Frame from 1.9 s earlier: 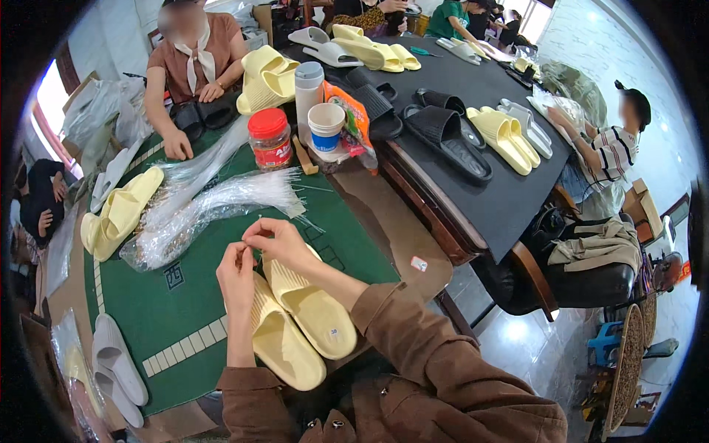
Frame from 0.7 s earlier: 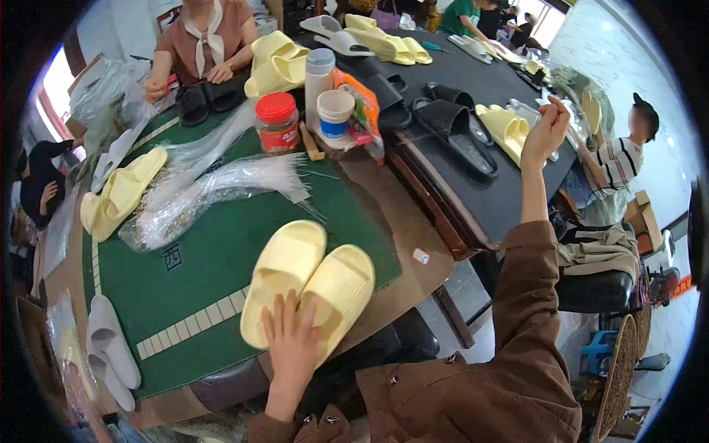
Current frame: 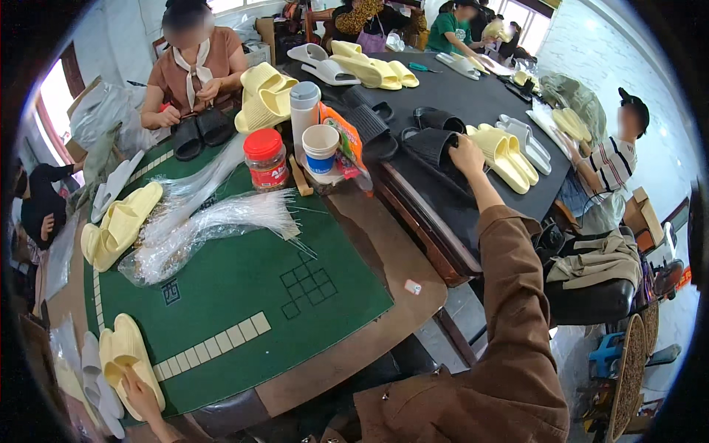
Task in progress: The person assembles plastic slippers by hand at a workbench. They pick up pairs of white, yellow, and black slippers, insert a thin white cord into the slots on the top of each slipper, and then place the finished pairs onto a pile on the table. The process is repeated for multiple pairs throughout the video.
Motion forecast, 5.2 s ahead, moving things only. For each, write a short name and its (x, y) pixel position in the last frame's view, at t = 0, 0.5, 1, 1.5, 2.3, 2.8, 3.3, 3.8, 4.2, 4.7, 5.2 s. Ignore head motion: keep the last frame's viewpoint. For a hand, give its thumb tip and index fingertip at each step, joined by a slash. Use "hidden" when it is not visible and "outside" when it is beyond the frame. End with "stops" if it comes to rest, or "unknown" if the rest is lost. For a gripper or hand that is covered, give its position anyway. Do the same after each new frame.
pair of black slippers: (441, 150) (465, 235) (320, 314) (297, 328) (284, 345) (288, 350) (285, 349) (288, 349) (292, 352) (292, 342) (292, 342)
pair of yellow slippers: (502, 155) (502, 155) (502, 155) (502, 155) (502, 155) (502, 155) (502, 155) (502, 155) (502, 155) (502, 155) (485, 166)
left hand: (135, 383)/(124, 364) (134, 381)/(125, 366) (178, 369)/(162, 351) (285, 355)/(253, 323) (262, 354)/(241, 314) (250, 291)/(248, 288) (240, 278)/(241, 279) (242, 281)/(241, 281) (235, 277)/(236, 277) (234, 278)/(237, 278) (242, 285)/(244, 286)
right hand: (451, 146)/(454, 134) (497, 225)/(494, 208) (342, 287)/(327, 264) (337, 308)/(331, 299) (302, 301)/(297, 282) (253, 269)/(253, 262) (259, 255)/(256, 244) (259, 260)/(256, 259) (254, 274)/(247, 269) (506, 181)/(501, 177) (494, 166)/(496, 158)

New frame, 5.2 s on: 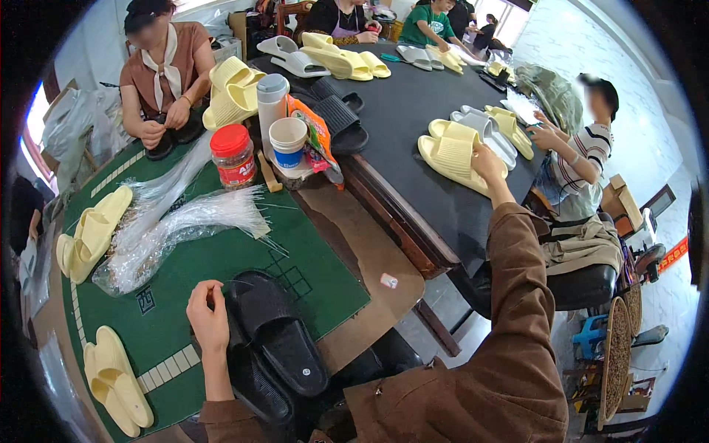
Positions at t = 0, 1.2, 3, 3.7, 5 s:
pair of black slippers: (269, 343) (251, 336) (119, 377) stops
pair of yellow slippers: (460, 155) (334, 282) (266, 332) (261, 334) (270, 339)
left hand: (216, 288)/(217, 289) (275, 377)/(259, 354) (213, 286)/(212, 278) (212, 274)/(213, 272) (228, 283)/(228, 271)
right hand: (469, 155)/(471, 146) (340, 281)/(359, 273) (231, 271)/(234, 270) (230, 257)/(227, 251) (240, 232)/(226, 236)

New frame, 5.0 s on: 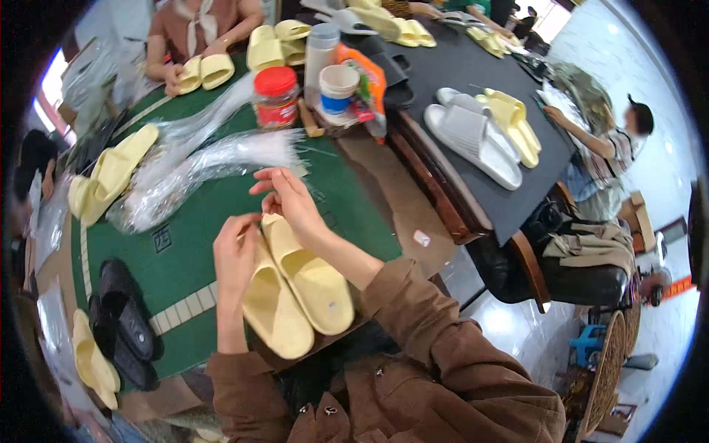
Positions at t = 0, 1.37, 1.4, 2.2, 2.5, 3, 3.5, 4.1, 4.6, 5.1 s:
pair of yellow slippers: (294, 286) (276, 273) (271, 276) (125, 315) (106, 328) stops
pair of white slippers: (473, 136) (385, 240) (377, 244) (363, 247) (363, 247) (363, 247) (321, 265) (248, 286) stops
thin white plastic cord: hidden hidden hidden (324, 153) (424, 166) (475, 259) (415, 238) (306, 288) (342, 298) (269, 285)
left hand: (254, 225)/(254, 212) (295, 307)/(281, 278) (292, 307)/(278, 278) (130, 334)/(121, 311) (110, 344)/(102, 324) (136, 315)/(129, 298) (271, 280)/(281, 242) (313, 318)/(300, 285) (256, 358)/(255, 349) (259, 310)/(257, 297)
right hand: (274, 171)/(258, 175) (409, 231)/(410, 214) (396, 239)/(399, 222) (346, 183)/(345, 180) (445, 175)/(441, 177) (483, 263)/(481, 259) (369, 242)/(373, 222) (340, 270)/(317, 280) (464, 194)/(453, 188) (300, 280)/(298, 278)

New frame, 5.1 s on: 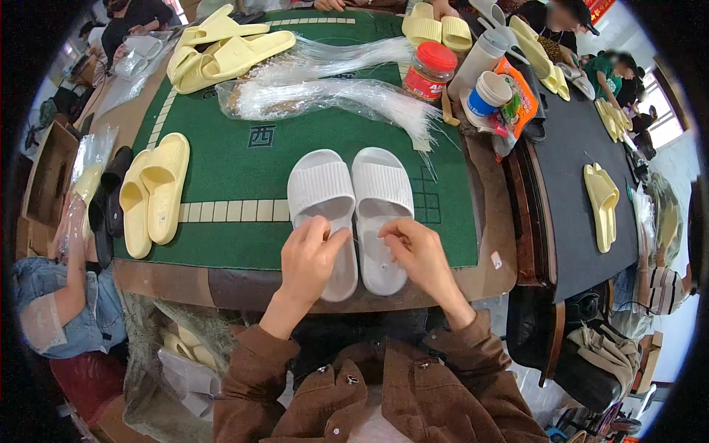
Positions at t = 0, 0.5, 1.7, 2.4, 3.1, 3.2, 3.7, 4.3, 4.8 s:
thin white plastic cord: (357, 229) (354, 213) (353, 181) (354, 172) (350, 165) (350, 164) (336, 144) (346, 141) (349, 142)
left hand: (333, 246)/(339, 233) (360, 236)/(343, 205) (367, 226)/(347, 224) (364, 207)/(350, 215) (366, 208)/(349, 212) (366, 207)/(348, 209) (333, 149)/(331, 141) (341, 143)/(343, 145) (342, 142)/(345, 144)
right hand: (388, 240)/(386, 236) (365, 219)/(371, 206) (360, 207)/(360, 207) (384, 154)/(388, 155) (354, 147)/(356, 147) (351, 146)/(354, 146) (350, 136)/(348, 134) (361, 134)/(354, 129) (361, 134)/(352, 138)

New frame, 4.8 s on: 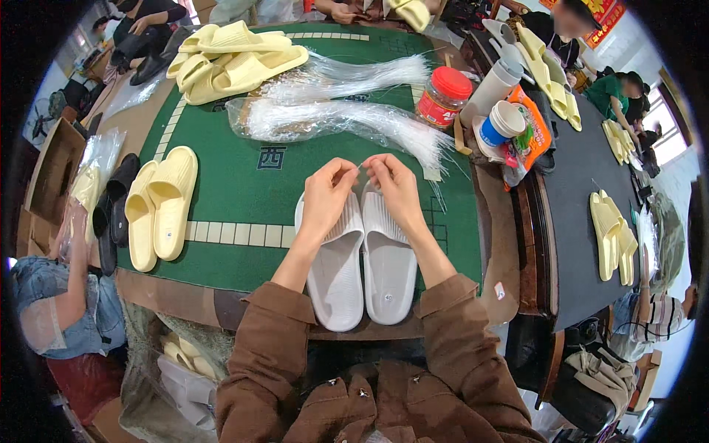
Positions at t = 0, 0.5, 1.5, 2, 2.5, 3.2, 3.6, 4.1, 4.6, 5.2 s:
pair of white slippers: (358, 253) (358, 253) (365, 251) (386, 258) (357, 243) (329, 238) (215, 219) (192, 201) stops
pair of yellow slippers: (606, 233) (606, 233) (606, 233) (606, 233) (597, 227) (564, 276) (526, 287) (346, 233) (347, 231) (358, 226)
thin white plastic cord: (361, 169) (363, 170) (353, 169) (373, 182) (355, 180) (335, 174) (225, 162) hidden hidden hidden
thin white plastic cord: hidden hidden hidden hidden hidden hidden hidden hidden (454, 162) (511, 208)
left hand: (354, 170)/(357, 171) (356, 172)/(357, 172) (353, 170)/(352, 171) (352, 210)/(358, 187) (354, 277)/(351, 244) (321, 258)/(325, 229) (207, 234)/(211, 211) (184, 212)/(189, 189) (197, 212)/(192, 190) (351, 216)/(355, 185)
right hand: (374, 162)/(365, 165) (372, 164)/(361, 165) (358, 170)/(358, 165) (592, 244)/(588, 236) (605, 224)/(609, 225) (584, 282)/(590, 271) (547, 287)/(550, 273) (345, 227)/(359, 218) (462, 169)/(461, 164) (543, 241)/(535, 232)

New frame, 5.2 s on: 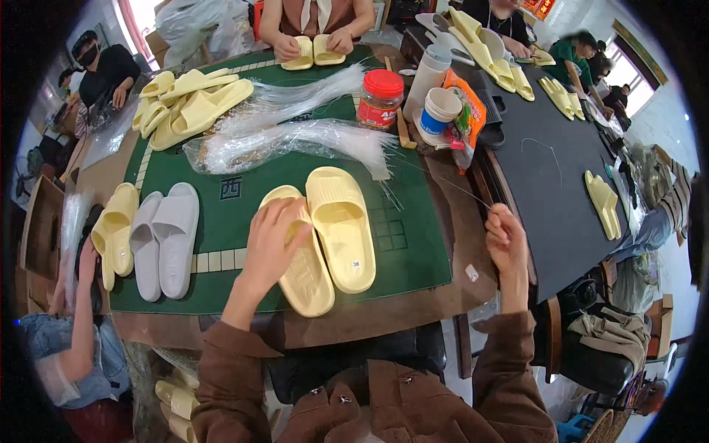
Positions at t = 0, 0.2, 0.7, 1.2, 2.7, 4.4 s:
pair of yellow slippers: (318, 238) (314, 239) (311, 241) (311, 241) (316, 277) (321, 287)
thin white plastic cord: (460, 188) (485, 209) (468, 296) (418, 286) (313, 242) (303, 212)
left hand: (303, 229)/(302, 200) (319, 193)/(317, 169) (435, 314)/(449, 265) (323, 309)/(328, 299) (324, 262)/(306, 253) (339, 269)/(318, 272)
right hand: (501, 213)/(490, 205) (515, 234)/(508, 224) (505, 310)/(495, 315) (533, 253)/(526, 245) (326, 255)/(330, 255) (304, 192)/(305, 190)

